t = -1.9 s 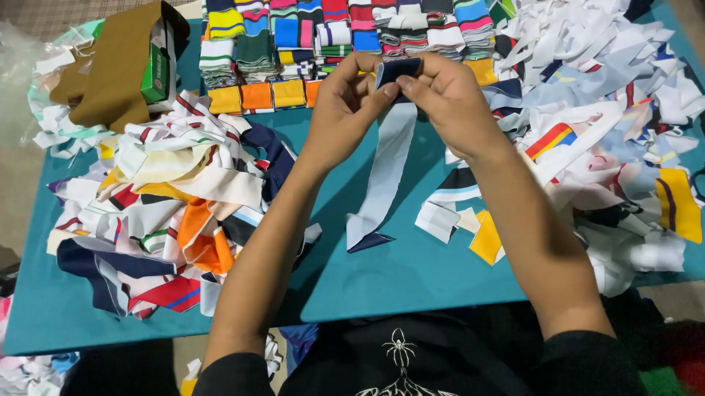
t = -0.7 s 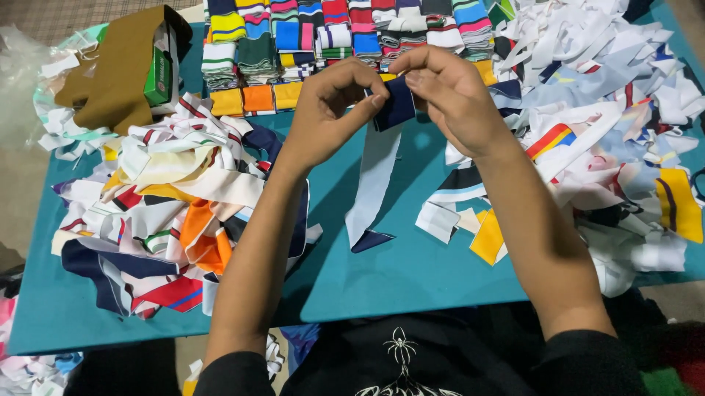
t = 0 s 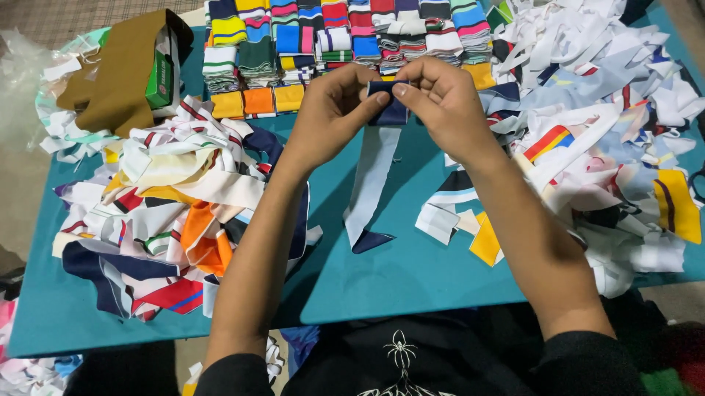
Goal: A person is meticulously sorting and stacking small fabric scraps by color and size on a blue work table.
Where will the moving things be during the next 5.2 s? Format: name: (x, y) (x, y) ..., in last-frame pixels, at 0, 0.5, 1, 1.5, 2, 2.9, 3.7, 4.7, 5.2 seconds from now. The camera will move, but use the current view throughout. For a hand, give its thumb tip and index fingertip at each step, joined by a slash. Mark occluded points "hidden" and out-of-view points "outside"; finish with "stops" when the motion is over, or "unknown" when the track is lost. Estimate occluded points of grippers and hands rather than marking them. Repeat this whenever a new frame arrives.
navy and pale blue fabric strip: (380, 148) (383, 141) (386, 133) (385, 145) (384, 138) (391, 131) (391, 133) (385, 112) (389, 108)
left hand: (387, 96)/(386, 96) (385, 103)/(376, 108) (379, 99)/(385, 88) (389, 107)/(382, 96) (382, 86)/(380, 89) (392, 97)/(380, 104) (361, 99)/(388, 99) (385, 93)/(386, 73) (382, 89)/(384, 84)
right hand: (396, 87)/(393, 85) (390, 96)/(388, 77) (391, 95)/(387, 64) (416, 81)/(396, 74) (399, 81)/(389, 75) (400, 87)/(396, 70) (416, 91)/(398, 89) (394, 91)/(387, 81) (390, 93)/(381, 66)

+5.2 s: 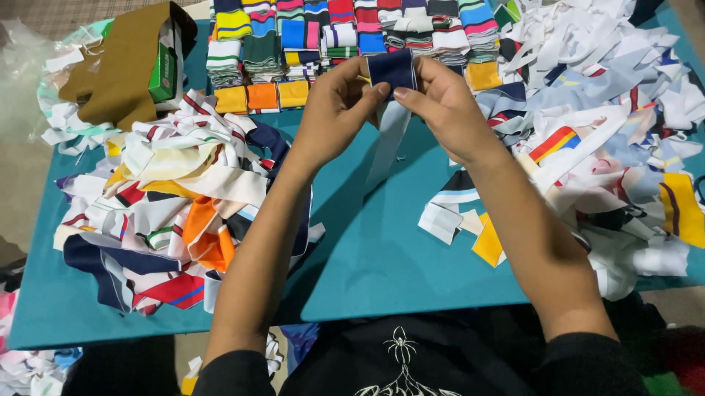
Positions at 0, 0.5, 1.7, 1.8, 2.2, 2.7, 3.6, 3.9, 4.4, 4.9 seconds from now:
navy and pale blue fabric strip: (393, 105) (395, 90) (392, 91) (393, 87) (399, 94) (392, 106) (392, 99) (394, 81) (403, 95) (394, 101)
left hand: (386, 86)/(389, 81) (384, 91)/(387, 89) (382, 88)/(379, 88) (389, 93)/(390, 77) (383, 107)/(389, 93) (386, 95)/(387, 86) (389, 84)/(390, 85) (390, 89)/(390, 87) (383, 101)/(392, 98) (390, 95)/(388, 86)
right hand: (395, 90)/(385, 62) (398, 95)/(390, 69) (389, 100)/(380, 74) (388, 97)/(378, 69) (413, 92)/(399, 78) (397, 91)/(396, 66) (396, 85)/(388, 71) (398, 85)/(390, 59) (418, 91)/(401, 80) (397, 96)/(391, 74)

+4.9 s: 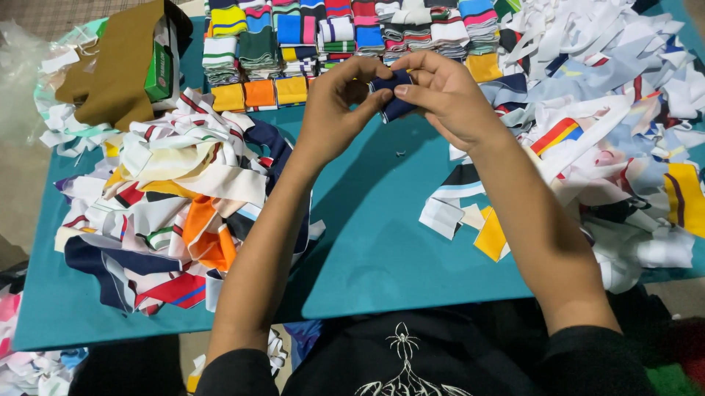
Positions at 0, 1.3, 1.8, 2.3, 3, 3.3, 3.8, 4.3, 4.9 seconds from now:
navy and pale blue fabric strip: (394, 95) (392, 89) (397, 99) (429, 71) (374, 78) (376, 79) (374, 80) (381, 77) (381, 77)
navy and pale blue fabric strip: (506, 89) (506, 89) (506, 89) (506, 89) (506, 89) (506, 89) (506, 89) (506, 89) (479, 102)
left hand: (390, 89)/(388, 80) (376, 81)/(375, 84) (392, 99)/(388, 84) (387, 132)/(380, 131) stops
right hand: (397, 90)/(390, 68) (397, 85)/(396, 78) (397, 93)/(397, 87) (438, 62)/(443, 60) (392, 71)/(396, 76) (392, 69)/(396, 70) (378, 83)/(384, 69) (398, 114)/(406, 121) (494, 100)/(511, 68)

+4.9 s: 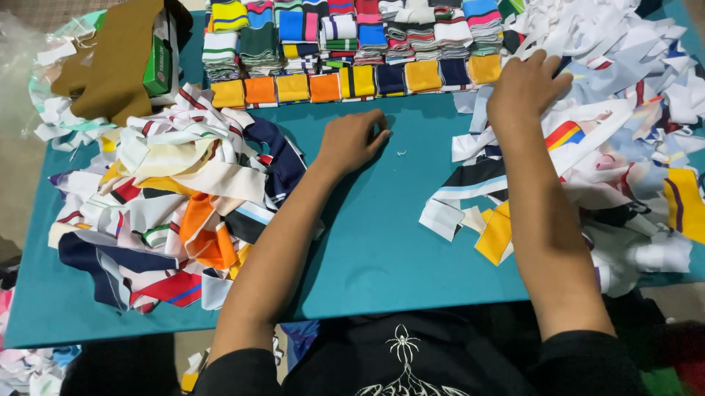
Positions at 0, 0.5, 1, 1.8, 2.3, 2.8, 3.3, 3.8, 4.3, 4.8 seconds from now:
navy and pale blue fabric strip: (485, 103) (467, 91) (405, 103) (402, 140) (374, 137) (393, 151) (383, 149) (382, 150) (387, 149) (386, 145)
left hand: (389, 134)/(383, 129) (408, 126)/(410, 104) (381, 79)/(368, 91) (380, 138)/(380, 133) (395, 101)/(389, 81) (402, 109)/(402, 117) (392, 93)/(382, 118) (391, 100)/(393, 113) (395, 96)/(390, 114) (390, 91)/(373, 113)
right hand: (499, 101)/(516, 69) (479, 79)/(467, 58) (402, 91)/(405, 104) (428, 81)/(413, 42) (423, 72)/(400, 29) (405, 90)/(402, 98) (396, 95)/(391, 96) (393, 95)/(391, 97) (396, 91)/(395, 96) (394, 92)/(390, 88)

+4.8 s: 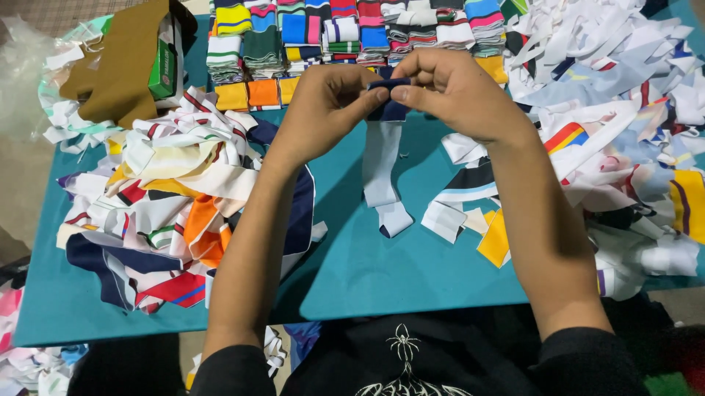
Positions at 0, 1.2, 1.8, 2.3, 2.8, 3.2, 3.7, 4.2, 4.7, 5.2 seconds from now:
navy and pale blue fabric strip: (382, 145) (377, 142) (381, 133) (388, 129) (386, 140) (381, 137) (385, 126) (392, 121) (379, 115) (378, 115)
left hand: (389, 91)/(373, 114) (382, 88)/(392, 98) (395, 97)/(394, 69) (394, 97)/(394, 76) (373, 84)/(392, 95) (388, 92)/(385, 84) (384, 86)/(387, 78) (385, 94)/(393, 81) (379, 72)/(378, 69) (382, 78)/(380, 53)
right hand: (393, 92)/(390, 89) (416, 81)/(399, 82) (396, 79)/(393, 69) (392, 90)/(381, 64) (416, 81)/(396, 78) (404, 77)/(390, 68) (404, 68)/(391, 68) (399, 89)/(391, 66) (417, 52)/(389, 19) (388, 75)/(385, 64)

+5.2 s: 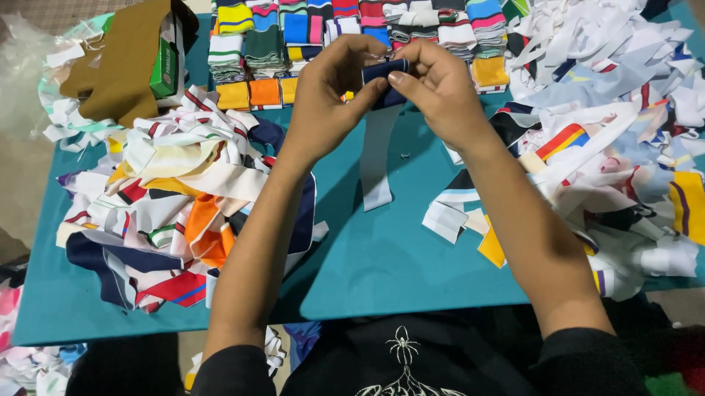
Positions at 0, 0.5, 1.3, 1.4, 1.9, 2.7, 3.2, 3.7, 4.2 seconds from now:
navy and pale blue fabric strip: (381, 116) (389, 112) (385, 111) (387, 111) (386, 102) (385, 95) (391, 127) (392, 154) (397, 163)
left hand: (386, 78)/(385, 53) (382, 80)/(382, 71) (386, 81)/(387, 82) (389, 84)/(385, 82) (386, 73)/(379, 49) (385, 72)/(385, 71) (383, 109)/(390, 103) (387, 139)/(386, 133) (369, 139)/(390, 130)
right hand: (391, 75)/(388, 64) (391, 86)/(382, 67) (419, 49)/(389, 34) (409, 63)/(378, 35) (394, 70)/(383, 66) (391, 76)/(385, 63) (402, 120)/(376, 100) (391, 135)/(382, 125) (405, 131)/(396, 127)

